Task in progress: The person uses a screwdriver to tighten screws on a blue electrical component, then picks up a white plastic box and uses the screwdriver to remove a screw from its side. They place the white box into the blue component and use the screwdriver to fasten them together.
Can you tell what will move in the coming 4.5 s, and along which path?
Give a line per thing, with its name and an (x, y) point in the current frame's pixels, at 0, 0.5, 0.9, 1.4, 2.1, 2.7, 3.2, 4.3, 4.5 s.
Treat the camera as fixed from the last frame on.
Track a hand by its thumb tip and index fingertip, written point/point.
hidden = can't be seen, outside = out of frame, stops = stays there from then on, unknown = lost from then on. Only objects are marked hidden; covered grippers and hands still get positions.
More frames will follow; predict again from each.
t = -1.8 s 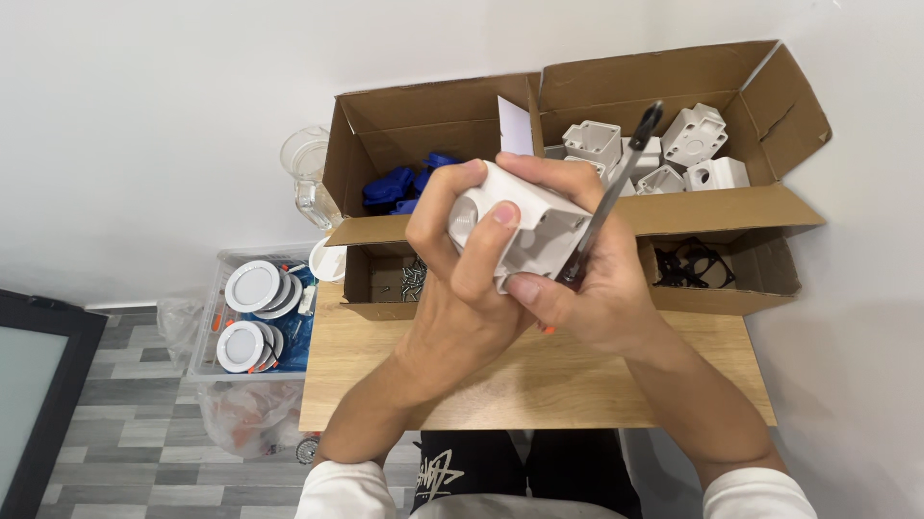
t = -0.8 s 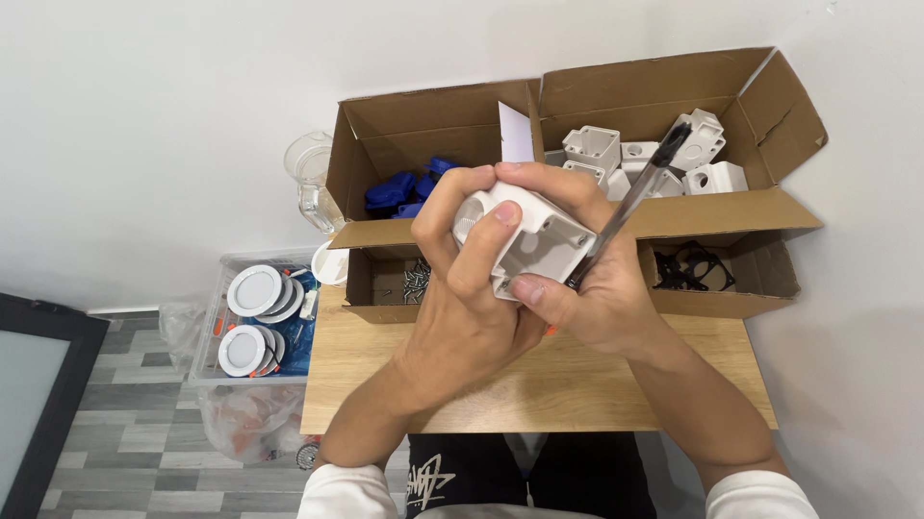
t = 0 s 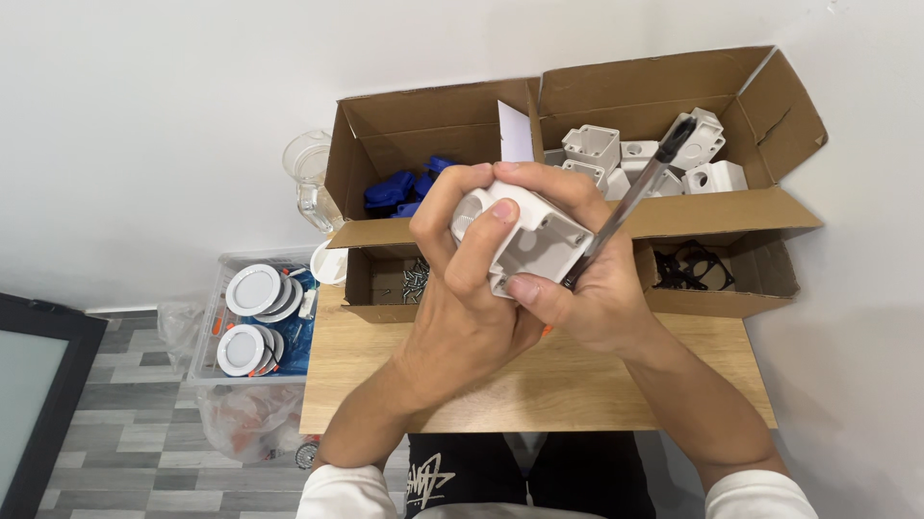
white plastic housing: (523, 239) (529, 243) (533, 247) (537, 250) (539, 257) (521, 253) (516, 253) (522, 265) (523, 267)
orange-handled screwdriver: (593, 249) (598, 255) (603, 257) (618, 261) (632, 261) (624, 254) (620, 260) (582, 251) (587, 255)
left hand: (536, 254)/(504, 222) (535, 257)/(512, 234) (548, 267)/(518, 231) (561, 274)/(526, 231) (558, 278)/(529, 234) (565, 277)/(498, 224) (558, 295)/(516, 201) (511, 306)/(545, 199) (513, 314)/(547, 203)
right hand: (519, 288)/(516, 180) (519, 282)/(514, 189) (522, 296)/(521, 190) (526, 300)/(533, 195) (527, 298)/(538, 200) (546, 278)/(510, 185) (531, 312)/(508, 184) (501, 321)/(499, 220) (510, 321)/(504, 222)

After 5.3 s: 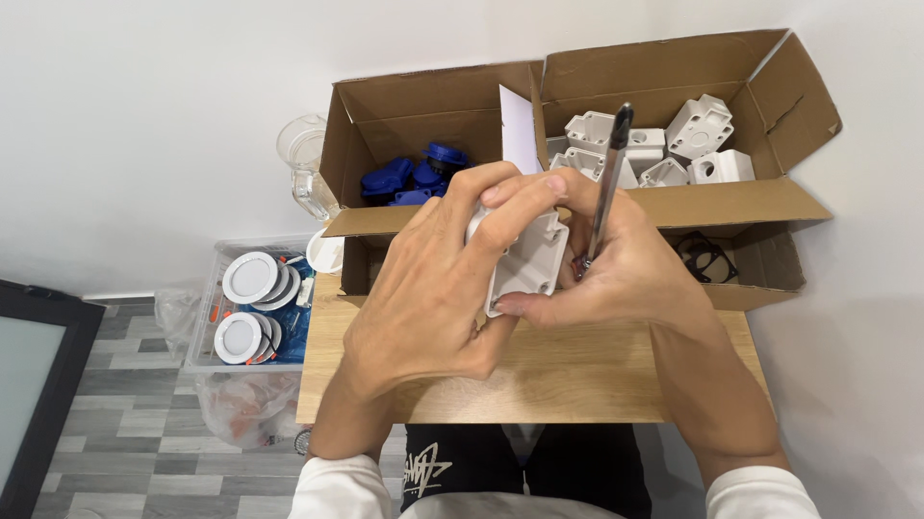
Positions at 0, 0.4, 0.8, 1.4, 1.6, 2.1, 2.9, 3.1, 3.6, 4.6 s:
orange-handled screwdriver: (595, 241) (593, 240) (587, 241) (563, 235) (563, 233) (561, 234) (560, 233) (561, 233) (570, 234) (569, 234)
left hand: (518, 301)/(551, 193) (523, 293)/(553, 190) (516, 294)/(550, 190) (511, 288)/(542, 185) (512, 287)/(544, 184) (510, 283)/(538, 183) (508, 284)/(539, 182) (509, 287)/(539, 183) (524, 285)/(546, 187) (525, 286)/(547, 193)
right hand: (504, 312)/(502, 215) (509, 313)/(505, 213) (506, 313)/(497, 210) (498, 304)/(485, 202) (497, 302)/(485, 201) (501, 296)/(483, 197) (502, 294)/(481, 196) (501, 294)/(480, 197) (510, 297)/(481, 192) (504, 286)/(476, 203)

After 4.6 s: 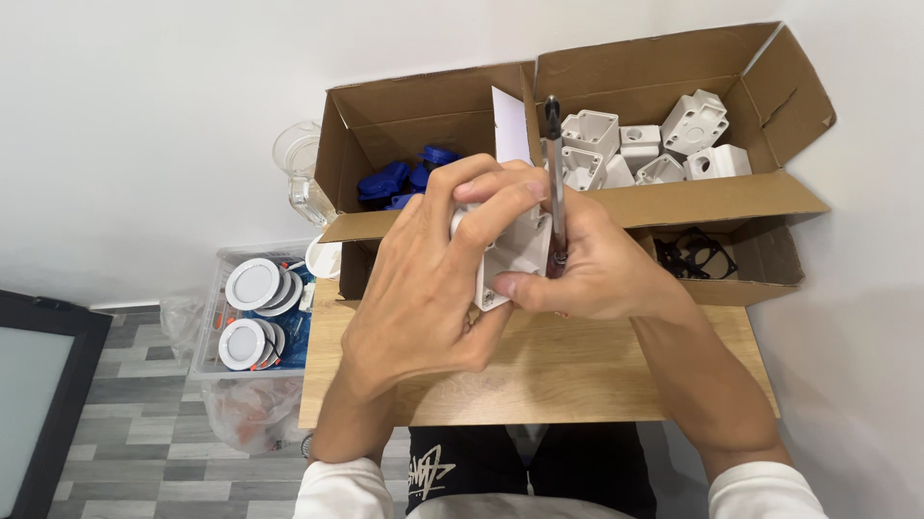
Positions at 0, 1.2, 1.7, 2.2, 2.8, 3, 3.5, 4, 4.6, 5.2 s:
white plastic housing: (510, 252) (513, 256) (510, 257) (512, 262) (512, 265) (511, 266) (505, 263) (485, 231) (551, 347) (521, 196)
orange-handled screwdriver: (559, 234) (560, 234) (559, 234) (565, 234) (559, 234) (562, 234) (558, 234) (742, 179) (773, 237) (633, 197)
left hand: (517, 286)/(534, 193) (514, 288)/(532, 214) (515, 288)/(531, 212) (513, 302)/(538, 229) (501, 303)/(535, 224) (501, 303)/(534, 225) (517, 294)/(535, 223) (498, 263)/(488, 213) (556, 390)/(560, 334) (528, 246)/(504, 180)
right hand: (495, 286)/(466, 205) (498, 300)/(470, 211) (497, 304)/(471, 205) (499, 308)/(465, 223) (489, 316)/(466, 221) (487, 316)/(463, 220) (500, 314)/(461, 214) (625, 158)/(634, 122) (718, 229)/(689, 178) (564, 224)/(543, 118)

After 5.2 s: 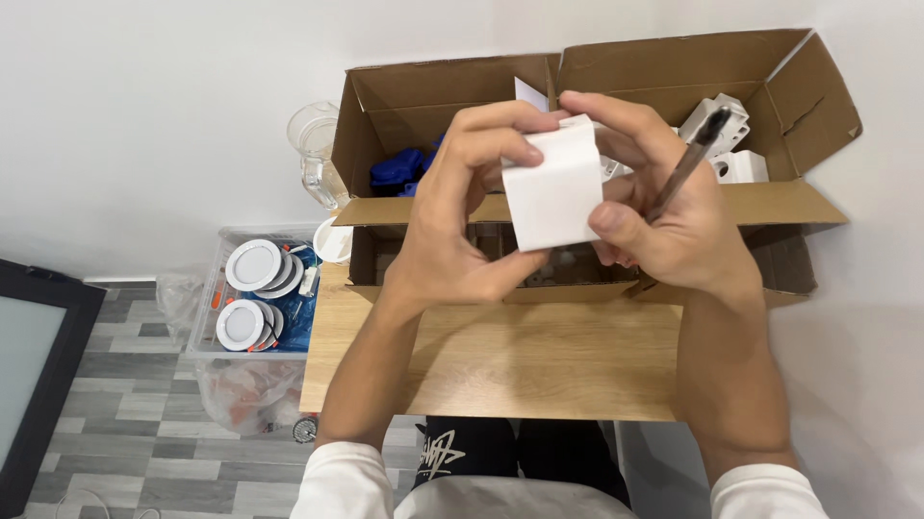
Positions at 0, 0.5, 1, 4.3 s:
white plastic housing: (554, 185) (676, 98) (665, 161) (740, 203)
orange-handled screwdriver: (668, 192) (779, 103) (724, 116) hidden
left hand: (557, 236)/(542, 166) (574, 196)/(559, 144) (608, 499)/(619, 450) (578, 406)/(583, 391)
right hand: (597, 215)/(579, 107) (662, 134)/(734, 83) (671, 134)/(718, 149) unknown

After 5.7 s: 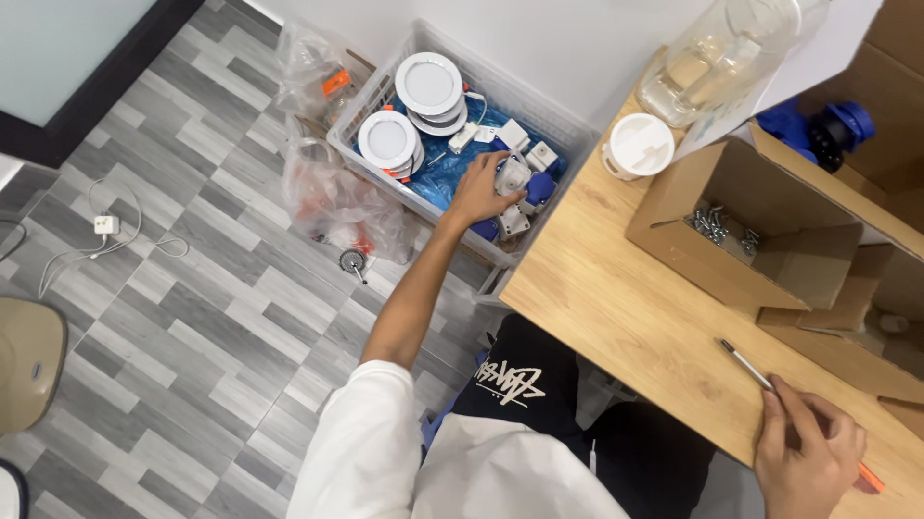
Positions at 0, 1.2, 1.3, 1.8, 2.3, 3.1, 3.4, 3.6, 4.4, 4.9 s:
orange-handled screwdriver: (791, 407) (742, 414) (728, 418) stops
blue and white electrical socket: (511, 176) (529, 327) (559, 356) (575, 377) (578, 380) (579, 382) (580, 383) (580, 379) (583, 384) (575, 377)
white threaded gland cap: hidden hidden (566, 349) (588, 376) (591, 381) (593, 380) (599, 386) (600, 387) (606, 388) (624, 371)
left hand: (531, 199)/(514, 157) (552, 361)/(536, 306) (579, 395)/(579, 345) (598, 412)/(608, 375) (610, 404)/(606, 385) (609, 412)/(578, 404) (592, 403)/(599, 396) (588, 405)/(596, 395) (605, 404)/(615, 388) (630, 392)/(638, 369)
right hand: (778, 393)/(785, 385) (656, 367)/(665, 356) (632, 385)/(645, 360) (588, 409)/(600, 358) stops

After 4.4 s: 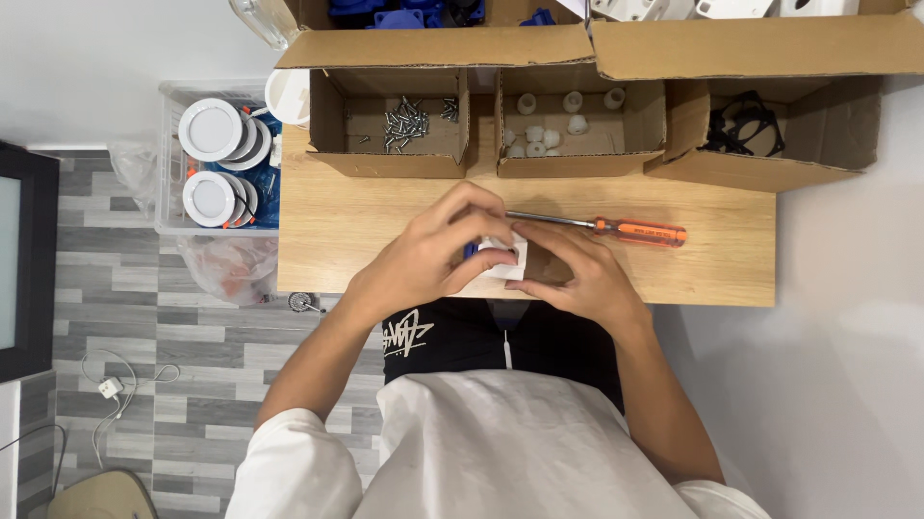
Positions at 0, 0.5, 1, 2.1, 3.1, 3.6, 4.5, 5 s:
orange-handled screwdriver: (583, 223) (583, 223) (583, 223) (602, 225) (639, 260) (629, 260) stops
blue and white electrical socket: (498, 257) (499, 257) (499, 252) (463, 247) (494, 230) stops
white threaded gland cap: (510, 249) (504, 214) (551, 137) hidden hidden hidden hidden hidden
left hand: (512, 266)/(519, 247) (515, 236)/(517, 208) (547, 164)/(555, 155) (440, 292)/(486, 250) (527, 265)/(499, 215) stops
right hand: (518, 289)/(523, 236) (517, 290)/(521, 237) (519, 288)/(526, 233) (639, 254)/(654, 233) (723, 276)/(731, 269) (715, 262)/(707, 281) (685, 288)/(697, 248) (694, 280)/(703, 266)

